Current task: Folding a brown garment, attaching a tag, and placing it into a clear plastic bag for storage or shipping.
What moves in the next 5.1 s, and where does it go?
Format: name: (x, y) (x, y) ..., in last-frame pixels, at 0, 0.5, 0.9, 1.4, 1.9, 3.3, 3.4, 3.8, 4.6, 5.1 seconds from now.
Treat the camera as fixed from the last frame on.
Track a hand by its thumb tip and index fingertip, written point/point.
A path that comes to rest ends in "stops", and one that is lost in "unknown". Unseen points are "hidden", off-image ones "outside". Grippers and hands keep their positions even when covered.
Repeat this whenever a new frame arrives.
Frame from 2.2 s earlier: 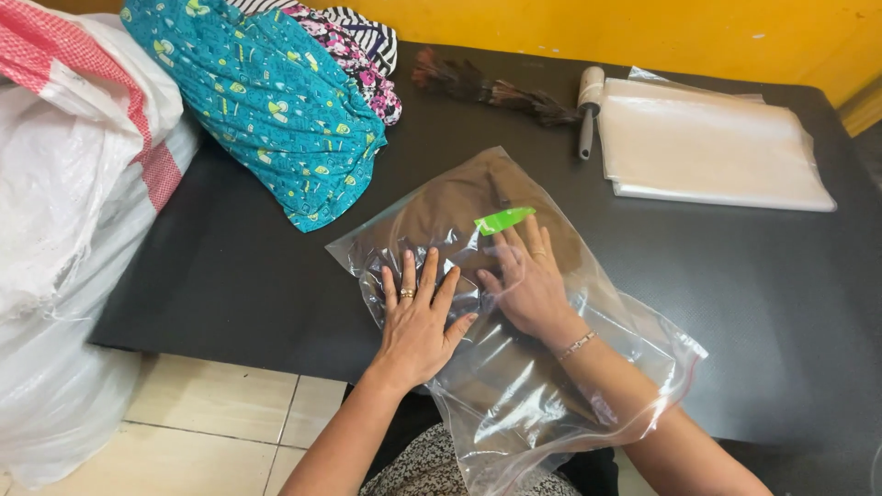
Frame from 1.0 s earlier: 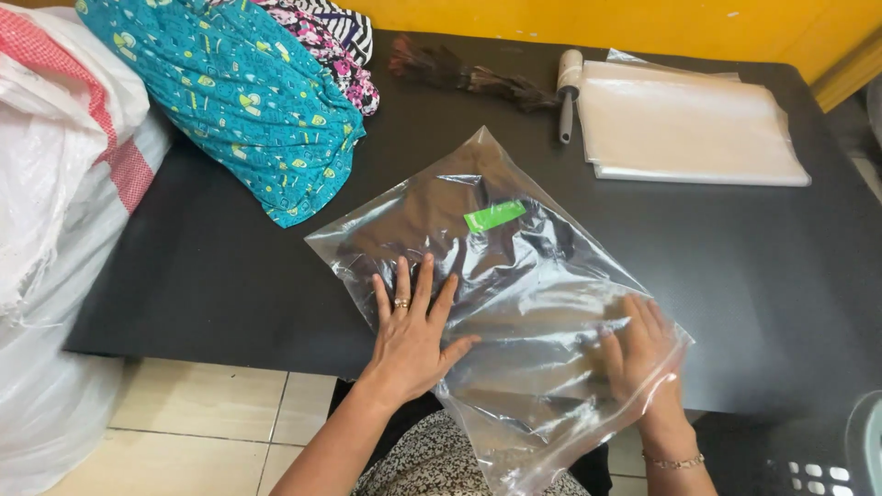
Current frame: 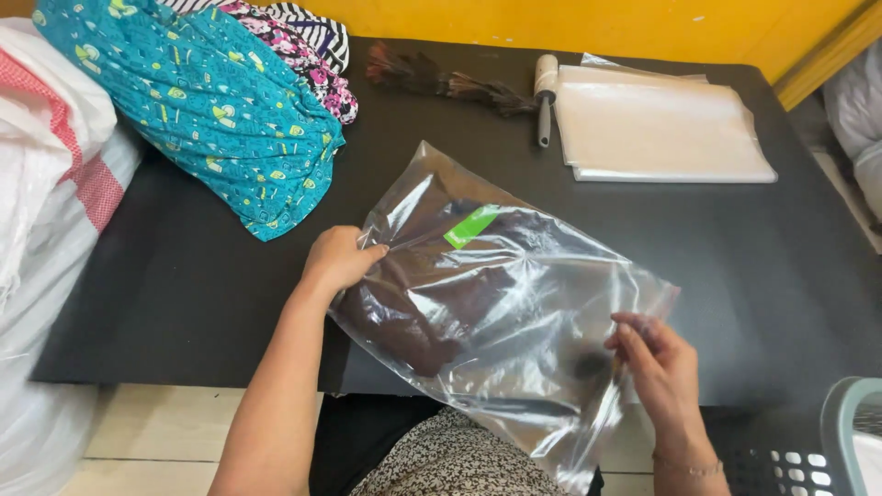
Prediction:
clear plastic zip bag containing a folded brown garment with a green tag: (496, 300) (510, 268) (499, 279) (501, 284) (497, 285) (488, 288) (488, 288) (478, 289) (470, 287) (494, 284)
left hand: (384, 248)/(366, 260) (398, 324)/(354, 341) (466, 297)/(445, 242) (459, 320)/(440, 264) (509, 350)/(495, 289) (509, 308)/(489, 259) (510, 308)/(490, 258) (517, 297)/(495, 243) (524, 294)/(500, 228) (519, 313)/(516, 258)
right hand: (622, 329)/(614, 319) (659, 172)/(659, 168) (667, 299)/(701, 283) (686, 322)/(687, 337) (688, 309)/(670, 324) (589, 285)/(565, 262) (581, 285)/(557, 265) (496, 253)/(494, 241) (517, 187)/(497, 207) (680, 239)/(609, 261)

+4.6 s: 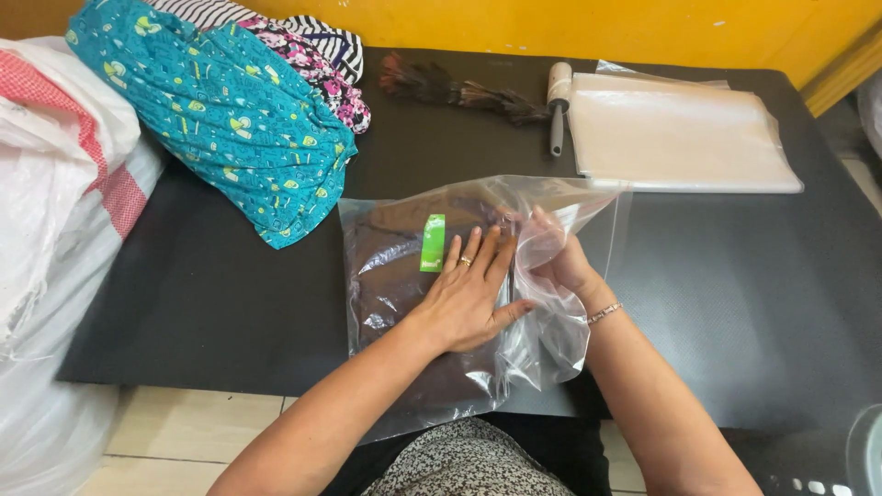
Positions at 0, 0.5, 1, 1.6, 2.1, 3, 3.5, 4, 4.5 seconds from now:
clear plastic zip bag containing a folded brown garment with a green tag: (482, 299) (507, 296) (503, 302) stops
left hand: (537, 308)/(513, 240) (532, 326)/(530, 270) (535, 337)/(527, 282) (543, 344)/(524, 286) (546, 341)/(526, 286) stops
right hand: (532, 198)/(512, 218) (700, 255)/(626, 274) (728, 300)/(730, 303) (633, 265)/(664, 252) (608, 185)/(623, 185) (613, 169)/(611, 172) (612, 185)/(613, 190) (616, 199)/(618, 203) (617, 205)/(618, 209)

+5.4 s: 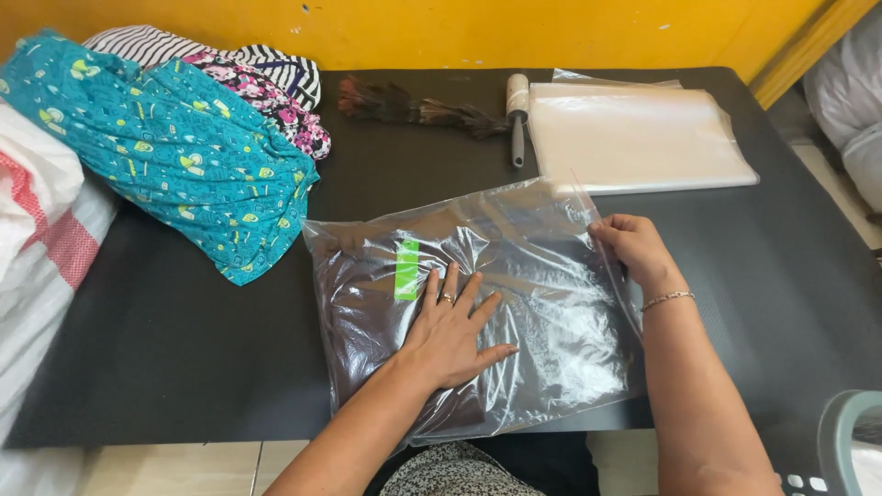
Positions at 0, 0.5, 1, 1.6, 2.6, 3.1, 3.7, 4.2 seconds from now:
right hand: (596, 233)/(593, 237) (600, 256)/(601, 265) (606, 257)/(606, 271) (622, 291)/(623, 307) (629, 305)/(624, 312) (632, 305)/(630, 308) (620, 290)/(619, 297) (638, 305)/(633, 316)

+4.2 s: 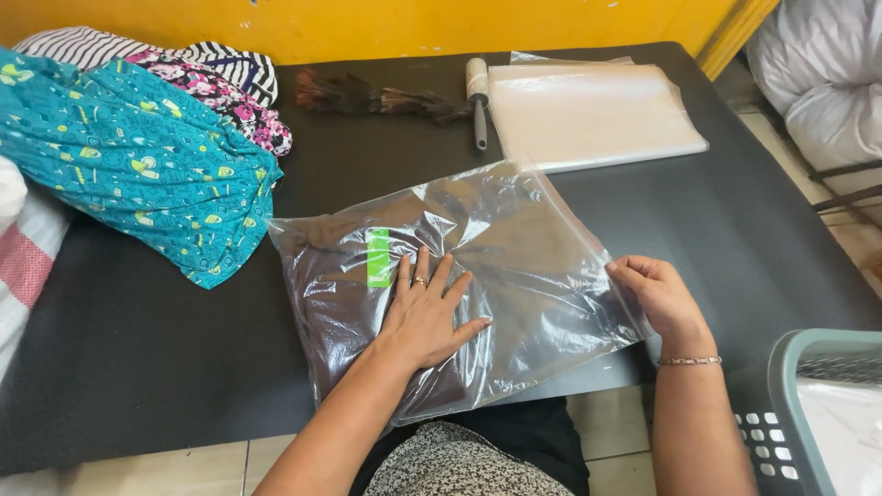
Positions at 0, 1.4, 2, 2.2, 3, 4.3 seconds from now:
right hand: (606, 272)/(602, 283) (597, 271)/(596, 277) (594, 280)/(594, 285) (596, 276)/(593, 284) (598, 272)/(599, 276) (611, 295)/(611, 299)

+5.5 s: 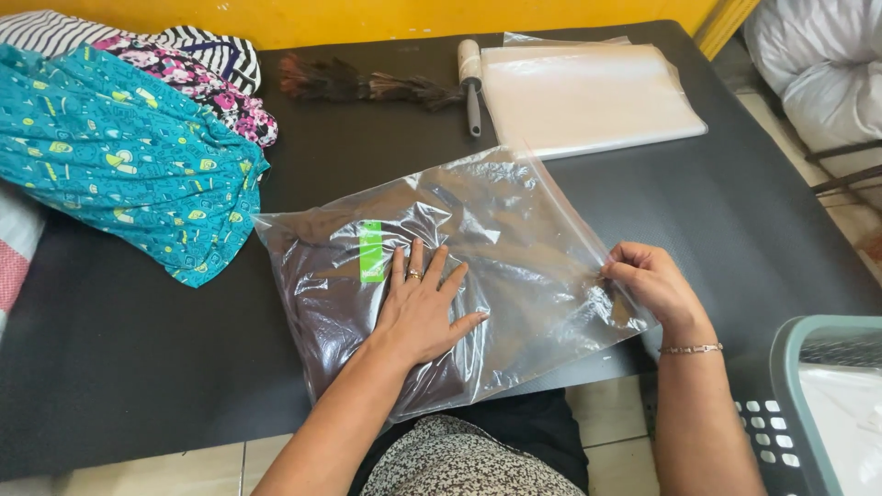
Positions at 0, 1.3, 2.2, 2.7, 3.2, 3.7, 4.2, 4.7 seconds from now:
right hand: (602, 275)/(601, 279) (600, 260)/(599, 265) (598, 258)/(595, 265) (605, 287)/(604, 292) (600, 284)/(599, 289) (613, 292)/(612, 298) (629, 292)/(617, 297) (627, 304)/(635, 322)

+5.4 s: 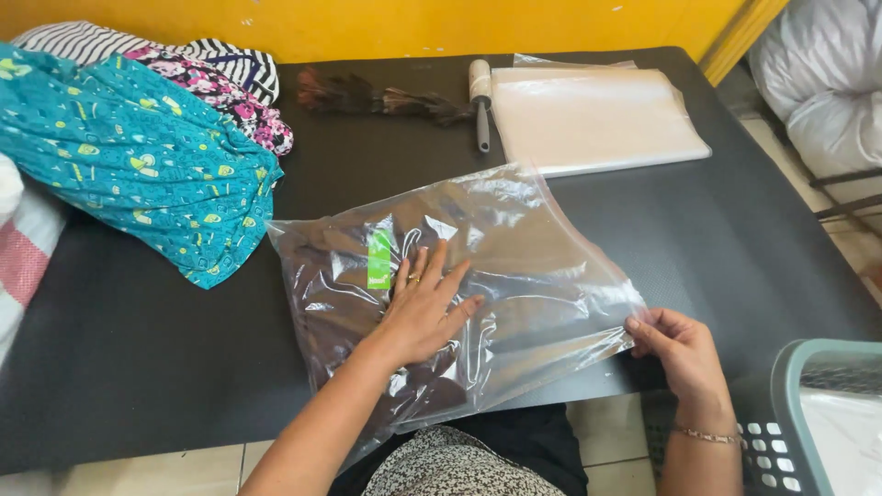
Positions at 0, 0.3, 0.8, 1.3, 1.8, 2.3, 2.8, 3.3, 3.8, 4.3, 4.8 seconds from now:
clear plastic zip bag containing a folded brown garment with a green tag: (452, 298) (466, 298) (472, 284) (419, 292) (412, 292) (416, 232) (435, 237) (431, 260) (439, 267) (440, 252) (432, 255)
left hand: (479, 297)/(470, 259) (445, 228)/(441, 200) (400, 218)/(361, 228) (340, 283)/(301, 293) (332, 251)/(321, 266) (300, 170)/(291, 170) (344, 262)/(338, 259) (345, 291)/(338, 291) (344, 295)/(342, 318) (353, 279)/(333, 272) (357, 256)/(340, 245)
right hand: (629, 323)/(631, 333) (654, 289)/(659, 287) (626, 307)/(642, 291) (521, 311)/(523, 268) (515, 272)/(520, 275) (567, 180)/(565, 182) (575, 267)/(574, 266) (569, 291)/(563, 297) (568, 295)/(560, 304) (570, 281)/(562, 287) (553, 284)/(570, 271)

